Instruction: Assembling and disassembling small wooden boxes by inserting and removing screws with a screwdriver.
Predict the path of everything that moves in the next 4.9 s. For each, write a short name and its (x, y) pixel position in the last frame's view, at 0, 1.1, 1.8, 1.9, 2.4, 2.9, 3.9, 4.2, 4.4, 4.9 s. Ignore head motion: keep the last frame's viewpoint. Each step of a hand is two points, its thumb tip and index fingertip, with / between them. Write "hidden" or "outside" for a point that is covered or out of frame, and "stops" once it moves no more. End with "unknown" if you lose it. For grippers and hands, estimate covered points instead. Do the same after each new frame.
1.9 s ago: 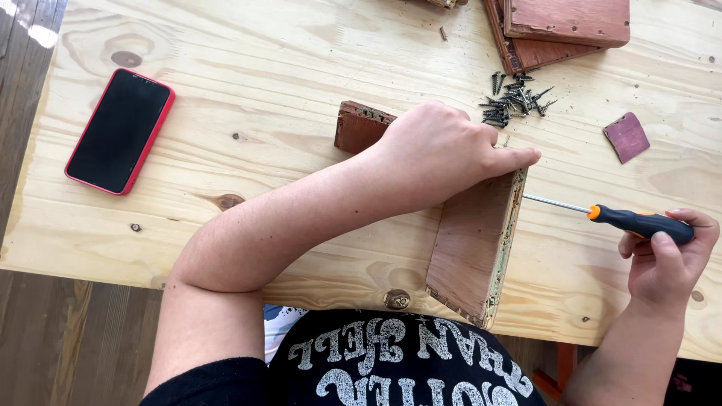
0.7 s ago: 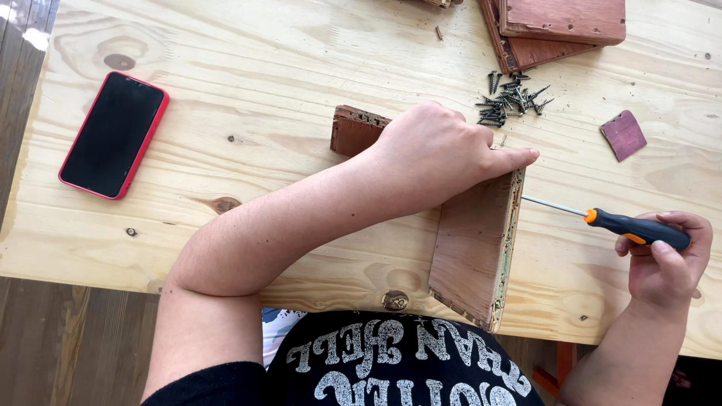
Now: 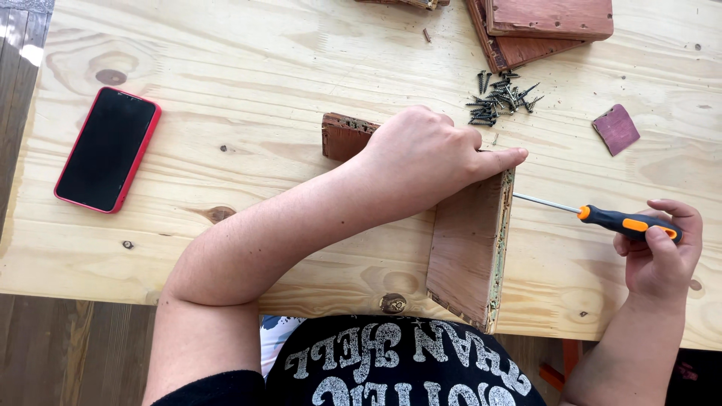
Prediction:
black and orange screwdriver: (604, 219) (599, 214) (593, 210) (588, 215) (590, 217) (593, 218) (607, 215) (605, 217) (603, 218) (597, 219)
L-shaped pair of wooden panels: (474, 233) (477, 229) (486, 219) (485, 220) (482, 220) (477, 223) (474, 232) (477, 234) stops
right hand: (651, 230)/(656, 206) (663, 234)/(651, 209) (658, 214)/(653, 203) (653, 209)/(634, 220) (658, 212)/(639, 226) (668, 216)/(649, 206) (664, 223)/(657, 202) (666, 222)/(650, 205) (658, 233)/(657, 203) (657, 231)/(652, 206)

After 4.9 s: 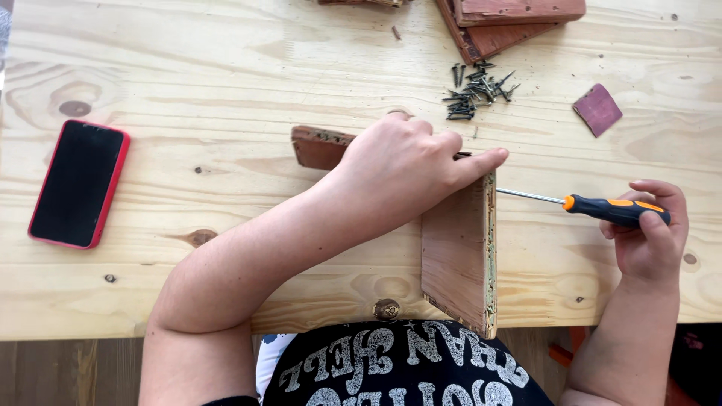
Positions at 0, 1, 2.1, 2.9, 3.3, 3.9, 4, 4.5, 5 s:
black and orange screwdriver: (585, 205) (584, 206) (588, 198) (561, 194) (561, 184) stops
L-shaped pair of wooden panels: (465, 235) (468, 225) (466, 224) (457, 226) (457, 226) (457, 227) (460, 227) (457, 227) (464, 216)
left hand: (442, 162)/(500, 156) (432, 149)/(495, 151) (427, 151)/(495, 148) (430, 154)/(492, 148) (435, 148)/(460, 143) (424, 144)/(477, 135) (433, 144)/(484, 135) (449, 151)/(492, 133) (439, 155)/(496, 149)
right hand: (645, 213)/(639, 187) (643, 218)/(640, 186) (634, 207)/(638, 195) (579, 205)/(594, 190) (577, 201)/(592, 187) (426, 310)/(456, 244) (427, 309)/(443, 258) (528, 219)/(473, 162) (496, 187)/(443, 164)

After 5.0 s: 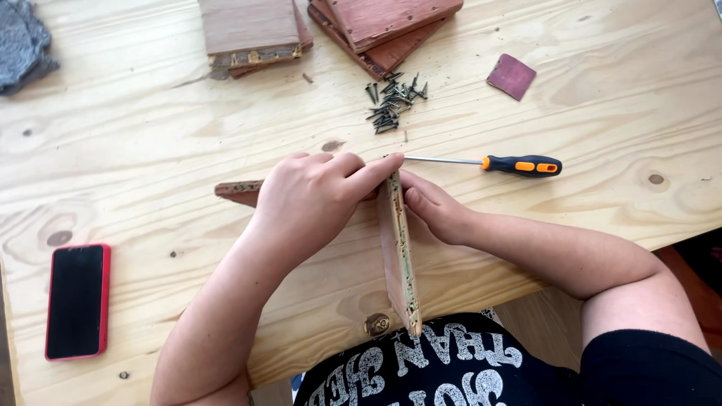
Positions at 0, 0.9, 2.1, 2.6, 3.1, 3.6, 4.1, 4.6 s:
L-shaped pair of wooden panels: (395, 226) (399, 222) (402, 225) (415, 224) (408, 230) (408, 234) (407, 234) (403, 237)
black screw: hidden hidden hidden (428, 158) (416, 176) (415, 180) (411, 183) (411, 185)
left hand: (351, 181)/(394, 160) (353, 181)/(403, 160) (366, 186)/(408, 167) (389, 178)/(414, 158) (383, 182)/(408, 157) (387, 186)/(409, 161) (386, 189)/(409, 162) (381, 187)/(407, 164)
right hand: (409, 192)/(371, 183) (428, 209)/(371, 176) (447, 92)/(440, 89) (415, 175)/(417, 165) (411, 191)/(410, 182) (412, 193)/(412, 185) (403, 203)/(406, 183) (407, 188)/(414, 188)

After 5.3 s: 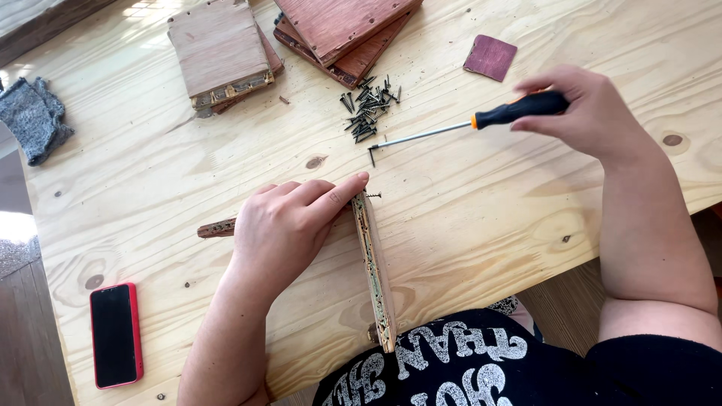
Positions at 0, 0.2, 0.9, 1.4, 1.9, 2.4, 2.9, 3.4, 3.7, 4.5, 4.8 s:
black and orange screwdriver: (487, 118) (501, 106) (530, 102) (530, 171) (529, 171) (524, 167) (527, 165) (525, 174) (526, 169) (521, 164) (520, 170)
black screw: (372, 157) (380, 155) (391, 141) stops
left hand: (337, 199)/(362, 178) (336, 199)/(361, 179) (336, 200)/(362, 180) (321, 202)/(357, 182) (319, 202)/(356, 183) (319, 205)/(357, 181) (321, 208)/(355, 183) (319, 208)/(354, 186) (319, 208)/(354, 186) (360, 257)/(350, 187) (361, 261)/(352, 187)
right hand: (509, 135)/(511, 105) (532, 104)/(557, 68) (592, 88)/(622, 70) (586, 154)/(593, 143) (583, 153)/(590, 144) (579, 150)/(587, 139) (615, 153)/(605, 118) (624, 160)/(582, 150) (618, 149)/(600, 129) (602, 147)/(592, 128) (634, 155)/(583, 149)

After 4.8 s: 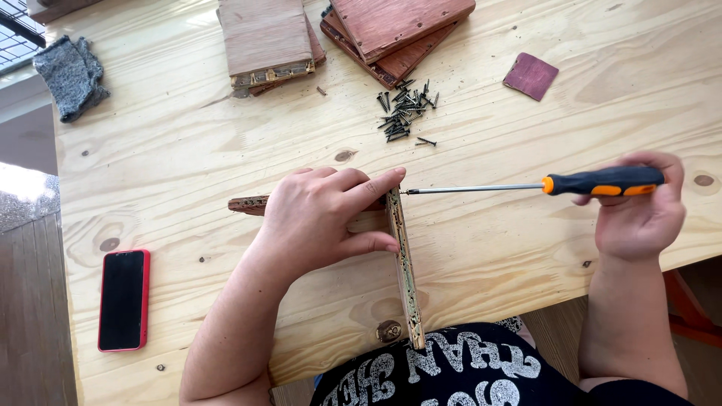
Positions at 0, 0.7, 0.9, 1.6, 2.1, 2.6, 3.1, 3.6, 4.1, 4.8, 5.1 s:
black and orange screwdriver: (561, 184) (557, 176) (557, 173) (554, 171) (550, 176) (551, 173) (549, 171) (553, 186) (552, 175) (562, 176) (552, 166)
right hand: (681, 182)/(625, 172) (661, 154)/(621, 164) (635, 170)/(634, 143) (630, 170)/(622, 139) (637, 154)/(612, 155) (653, 156)/(615, 158) (623, 167)/(618, 140) (585, 175)/(637, 152) (568, 172)/(599, 145) (620, 207)/(653, 138) (624, 174)/(643, 131)

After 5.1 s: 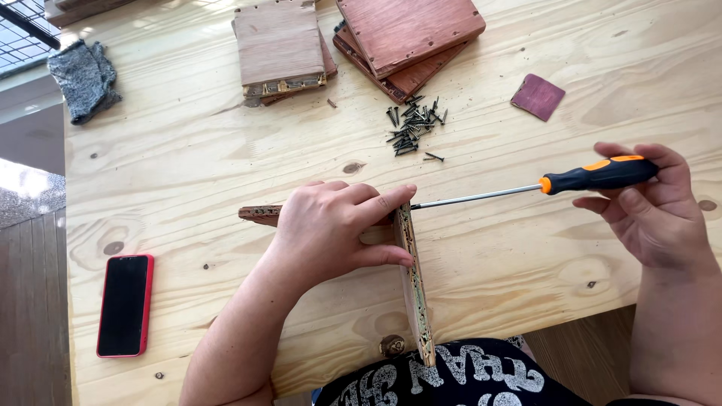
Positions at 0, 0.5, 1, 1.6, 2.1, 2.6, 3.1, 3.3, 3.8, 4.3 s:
black and orange screwdriver: (558, 183) (553, 187) (548, 183) (548, 190) (575, 139) (547, 153) stops
right hand: (630, 193)/(649, 152) (627, 182)/(624, 157) (618, 179)/(608, 154) (622, 167)/(602, 178) (632, 173)/(641, 157) (472, 271)/(473, 201) (652, 325)/(696, 344) (554, 322)/(559, 322) (469, 181)/(464, 166) (458, 166)/(465, 160)

